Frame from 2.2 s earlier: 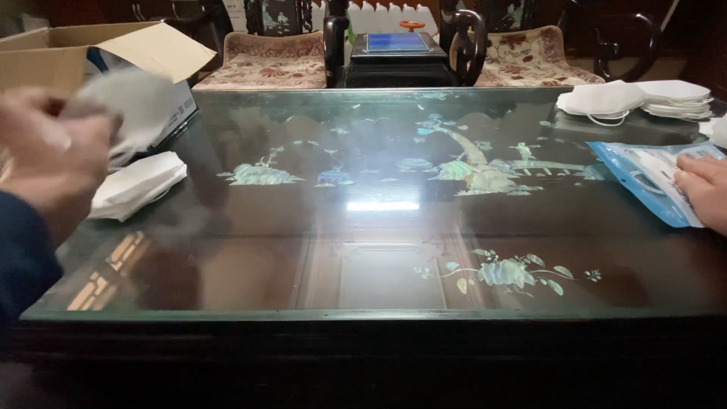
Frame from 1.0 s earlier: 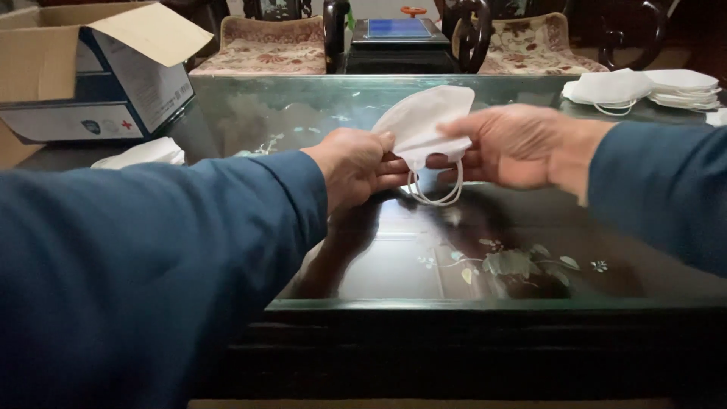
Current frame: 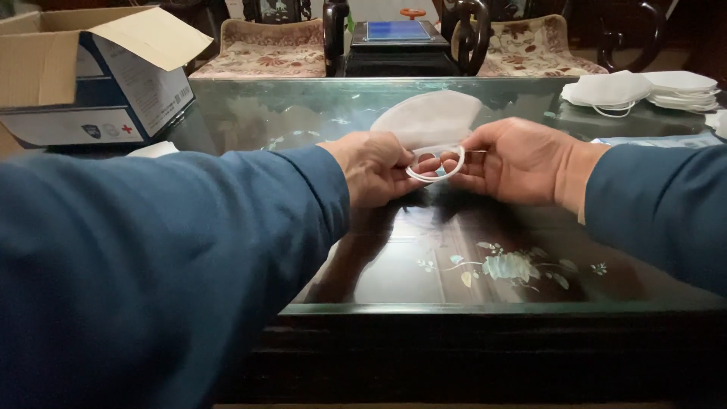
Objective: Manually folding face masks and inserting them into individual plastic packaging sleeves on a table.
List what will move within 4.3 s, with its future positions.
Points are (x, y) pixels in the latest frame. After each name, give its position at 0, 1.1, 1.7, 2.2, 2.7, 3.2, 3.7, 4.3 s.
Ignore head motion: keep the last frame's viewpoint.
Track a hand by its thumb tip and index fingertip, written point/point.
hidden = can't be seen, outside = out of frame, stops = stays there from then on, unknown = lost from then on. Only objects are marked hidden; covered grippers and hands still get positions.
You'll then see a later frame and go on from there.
blue and white plastic mask pouch: (653, 143) (659, 166) (510, 161) (476, 183) (491, 181) (494, 182) (486, 180) (531, 176)
white face mask: (427, 120) (426, 159) (454, 165) (430, 180) hidden hidden hidden hidden
left hand: (412, 155)/(421, 157) (421, 148)/(427, 152) (447, 155)/(445, 161) (430, 135)/(432, 163) (485, 153)/(476, 148) (457, 181)/(445, 195) (438, 183)/(434, 181) (370, 160)/(380, 154)
right hand: (454, 141)/(445, 149) (648, 175)/(665, 167) (504, 142)/(503, 155) (462, 135)/(473, 152) (481, 142)/(496, 127) (479, 146)/(484, 131) (473, 153)/(468, 138) (551, 188)/(552, 175)

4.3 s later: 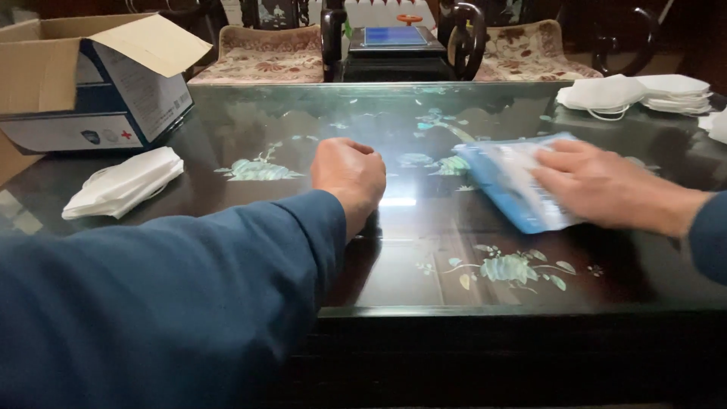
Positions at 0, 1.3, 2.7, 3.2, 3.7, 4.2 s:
blue and white plastic mask pouch: (525, 180) (647, 188) stops
white face mask: hidden (137, 173) (423, 126) (430, 137) (438, 110) (423, 130)
left hand: (367, 164)/(377, 159) (145, 189)/(83, 213) (397, 149)/(398, 150) (423, 150)/(419, 162) (427, 127)/(422, 135) (407, 144)/(403, 156)
right hand: (546, 191)/(547, 178) (665, 169)/(663, 153) (511, 91)/(497, 112) (432, 158)/(436, 163) (443, 141)/(444, 146) (431, 141)/(435, 150)

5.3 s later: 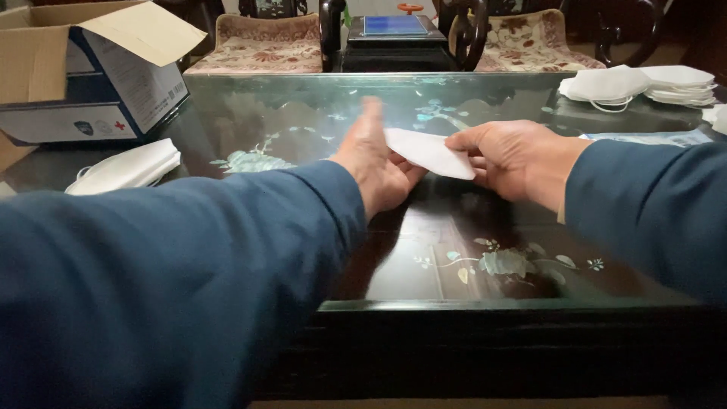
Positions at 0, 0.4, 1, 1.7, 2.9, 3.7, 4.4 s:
blue and white plastic mask pouch: (647, 141) (647, 141) (555, 162) (477, 180) (489, 184) (660, 171) (670, 170)
white face mask: (429, 153) (435, 164) (463, 150) (430, 180) hidden hidden hidden
white face mask: hidden hidden hidden hidden hidden (118, 174) (134, 168)
left hand: (389, 111)/(402, 140) (414, 151)/(430, 153) (450, 138)/(457, 130) (423, 149)/(449, 147) (444, 160)/(439, 158) (375, 162)/(371, 162) (132, 182)/(72, 209)
right hand: (445, 147)/(452, 143) (563, 124)/(578, 115) (562, 156)/(569, 169) (479, 133)/(491, 149) (476, 153)/(470, 138) (674, 161)/(673, 152) (691, 159)/(695, 145)

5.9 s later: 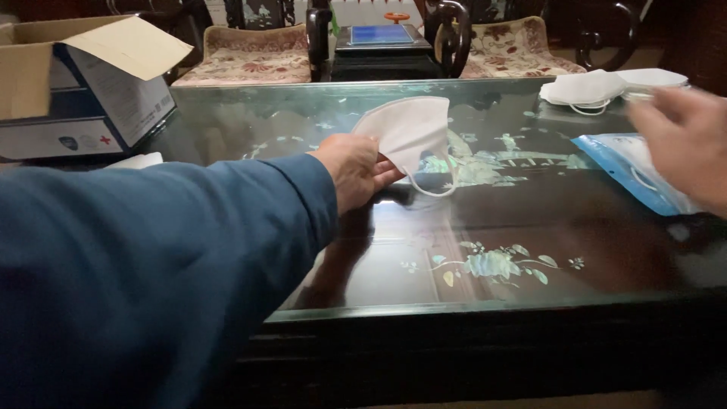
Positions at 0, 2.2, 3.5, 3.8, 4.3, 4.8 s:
blue and white plastic mask pouch: (638, 170) (638, 170) (474, 168) (466, 177) (448, 182) (443, 182)
white face mask: (407, 133) (412, 152) (434, 161) (407, 162) hidden hidden
left hand: (374, 132)/(370, 144) (396, 145)/(411, 158) (428, 148)/(425, 160) (406, 136)/(415, 160) (453, 147)/(429, 162) (403, 193)/(410, 188)
right hand: (617, 106)/(631, 92) (625, 154)/(657, 133) (457, 150)/(453, 169) (419, 153)/(424, 172) (435, 152)/(439, 146) (439, 156)/(442, 145)

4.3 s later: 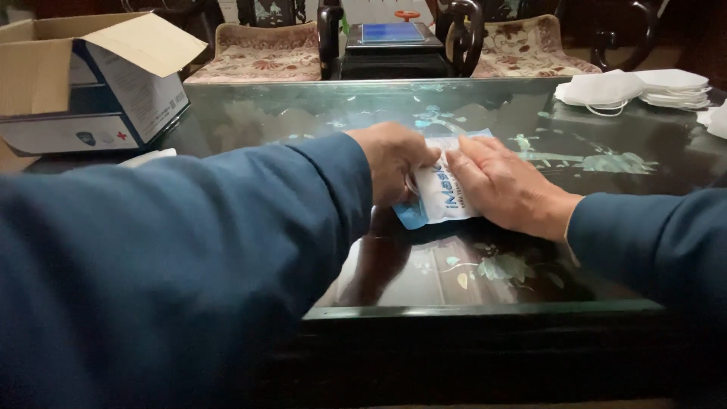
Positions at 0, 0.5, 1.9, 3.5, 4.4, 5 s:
blue and white plastic mask pouch: (454, 182) (449, 181) (448, 178) (446, 176) (661, 159) (654, 159)
left hand: (460, 147)/(436, 162) (409, 193)/(416, 188) (400, 192)/(403, 200) (418, 178)/(409, 180) (371, 161)/(372, 160) (134, 198)/(95, 203)
right hand: (442, 152)/(446, 146) (445, 156)/(449, 145) (449, 157)/(448, 143) (442, 164)/(447, 146) (679, 161)/(680, 145) unknown

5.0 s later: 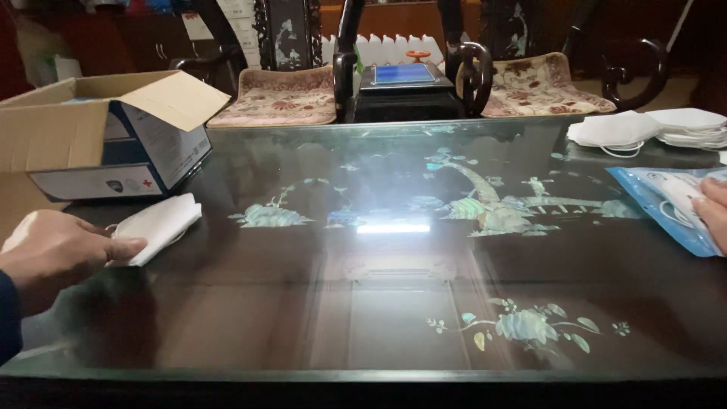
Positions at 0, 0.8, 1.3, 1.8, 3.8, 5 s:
blue and white plastic mask pouch: (676, 207) (676, 207) (676, 207) (676, 207) (676, 207) (486, 190)
white face mask: (157, 225) (142, 184) (159, 221) (266, 122) (427, 204) (444, 199)
left hand: (151, 244)/(114, 248) (124, 195)/(105, 193) (160, 234)/(117, 241) (240, 127)/(241, 134) (410, 196)/(414, 196) (427, 196)/(418, 200)

